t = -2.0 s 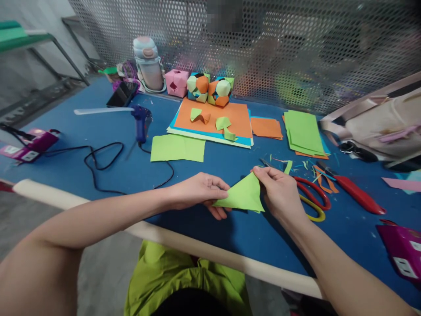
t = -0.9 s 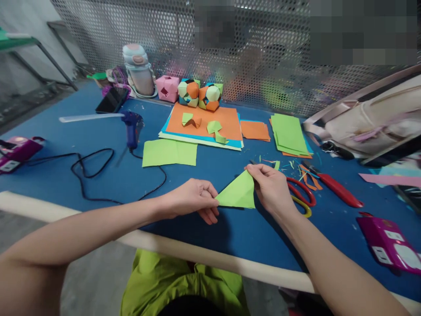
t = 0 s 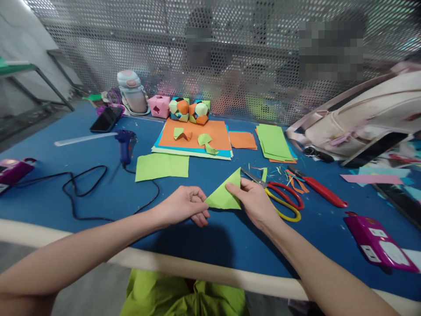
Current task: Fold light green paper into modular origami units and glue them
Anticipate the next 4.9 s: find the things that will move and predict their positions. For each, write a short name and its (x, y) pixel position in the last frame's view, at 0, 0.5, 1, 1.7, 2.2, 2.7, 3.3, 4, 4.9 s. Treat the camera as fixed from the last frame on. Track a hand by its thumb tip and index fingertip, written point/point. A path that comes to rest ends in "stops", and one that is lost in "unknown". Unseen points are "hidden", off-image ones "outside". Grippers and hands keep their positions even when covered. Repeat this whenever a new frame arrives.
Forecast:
light green paper square: (226, 195) (228, 199) (220, 208) (215, 220) (214, 224) (211, 226) (227, 199) (214, 214) (220, 209)
left hand: (215, 206)/(207, 207) (225, 221)/(213, 215) (224, 202)/(218, 208) (221, 196)/(208, 209) (215, 190)/(209, 201) (214, 186)/(207, 197) (229, 211)/(219, 223) (224, 195)/(210, 207) (229, 205)/(223, 214)
right hand: (227, 184)/(225, 184) (234, 179)/(238, 192) (226, 186)/(228, 197) (218, 192)/(221, 205) (217, 195)/(216, 207) (214, 196)/(215, 209) (231, 180)/(230, 192) (221, 188)/(221, 200) (227, 184)/(226, 196)

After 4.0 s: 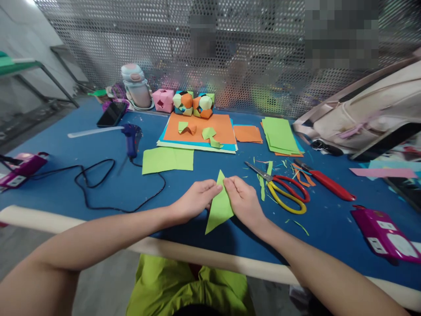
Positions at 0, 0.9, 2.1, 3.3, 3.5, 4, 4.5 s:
light green paper square: (220, 205) (226, 200) (231, 184) (216, 177) (216, 178) (218, 185) (216, 188)
left hand: (229, 186)/(216, 199) (234, 196)/(228, 205) (224, 198)/(222, 182) (210, 173)/(216, 166) (211, 173)/(216, 166) (214, 175)/(218, 173) (218, 185)/(219, 175)
right hand: (226, 180)/(226, 192) (232, 176)/(231, 188) (251, 164)/(233, 176) (225, 182)/(223, 179) (223, 184)/(221, 181) (222, 182)/(220, 179) (221, 187)/(219, 185)

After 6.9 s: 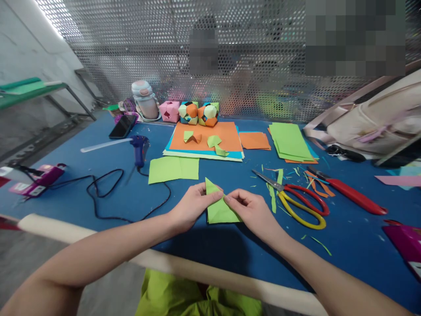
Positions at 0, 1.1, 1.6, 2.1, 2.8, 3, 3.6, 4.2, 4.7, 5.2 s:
light green paper square: (220, 206) (218, 208) (216, 204) (211, 195) (214, 197) (215, 194) (221, 192) (223, 194) (223, 200) (224, 200)
left hand: (225, 193)/(222, 195) (223, 189)/(221, 192) (216, 180)/(216, 187) (197, 164)/(207, 169) (208, 178)/(214, 175) (202, 169)/(216, 172) (220, 195)/(218, 175) (218, 201)/(223, 184) (222, 202)/(225, 189) (219, 200)/(220, 189)
right hand: (225, 196)/(226, 206) (224, 198)/(230, 211) (225, 199)/(239, 215) (229, 194)/(240, 212) (223, 210)/(223, 188) (225, 203)/(223, 187) (229, 196)/(221, 192) (234, 188)/(230, 189) (228, 196)/(226, 192) (228, 194)/(225, 191)

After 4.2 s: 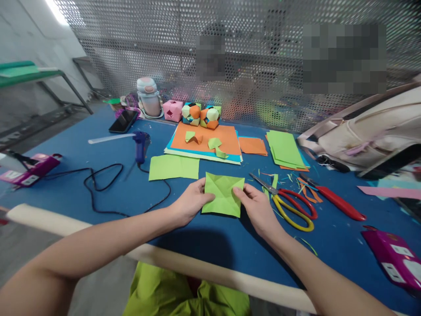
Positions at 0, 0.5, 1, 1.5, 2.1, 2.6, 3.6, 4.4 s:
left hand: (218, 200)/(223, 184) (222, 201)/(225, 189) (219, 199)/(221, 189) (216, 186)/(214, 187) (210, 176)/(209, 181) (212, 178)/(214, 178) (212, 179)/(215, 183) (222, 192)/(219, 188)
right hand: (234, 188)/(229, 190) (227, 196)/(225, 192) (228, 194)/(224, 191) (227, 194)/(224, 191) (228, 193)/(225, 190) (231, 191)/(227, 186) (230, 192)/(230, 196) (227, 195)/(227, 195)

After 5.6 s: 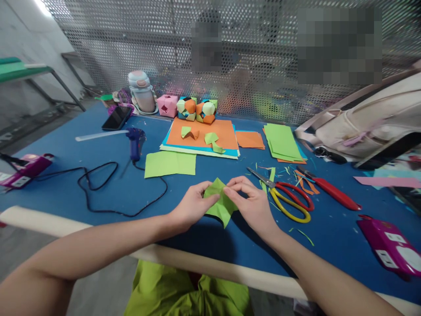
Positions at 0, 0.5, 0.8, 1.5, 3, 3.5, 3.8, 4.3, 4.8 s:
light green paper square: (220, 201) (217, 189) (219, 192) (221, 196) (220, 196) stops
left hand: (224, 195)/(222, 196) (215, 181)/(216, 178) (219, 185)/(220, 181) (221, 190)/(218, 188) (216, 193)/(215, 188) (214, 198)/(215, 188) (215, 197)/(215, 188) (211, 185)/(217, 189) (218, 188)/(218, 194)
right hand: (226, 188)/(227, 196) (228, 184)/(231, 193) (230, 184)/(233, 191) (223, 196)/(226, 188) (228, 187)/(229, 189) (227, 188)/(228, 191) (227, 188)/(228, 191) (226, 189)/(229, 193) (226, 190)/(225, 193)

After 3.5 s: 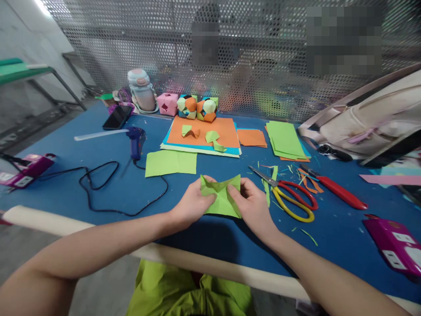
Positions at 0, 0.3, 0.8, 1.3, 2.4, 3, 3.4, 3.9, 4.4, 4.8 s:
light green paper square: (221, 197) (221, 197) (221, 198) (222, 199) (222, 199) (218, 201) (218, 204) (217, 206) (218, 203) (221, 209)
left hand: (215, 197)/(216, 187) (216, 196)/(216, 188) (212, 185)/(218, 188) (218, 188)/(219, 193) (223, 190)/(222, 195) (220, 188)/(220, 192) (220, 192)/(221, 196) (220, 193)/(222, 196) (215, 199)/(217, 199) (215, 200)/(217, 198)
right hand: (229, 187)/(229, 190) (229, 187)/(229, 190) (228, 188)/(230, 192) (227, 190)/(226, 192) (226, 193)/(225, 197) (224, 194)/(226, 200) (219, 199)/(220, 198) (224, 196)/(222, 200) (224, 199)/(222, 200) (230, 202)/(219, 205)

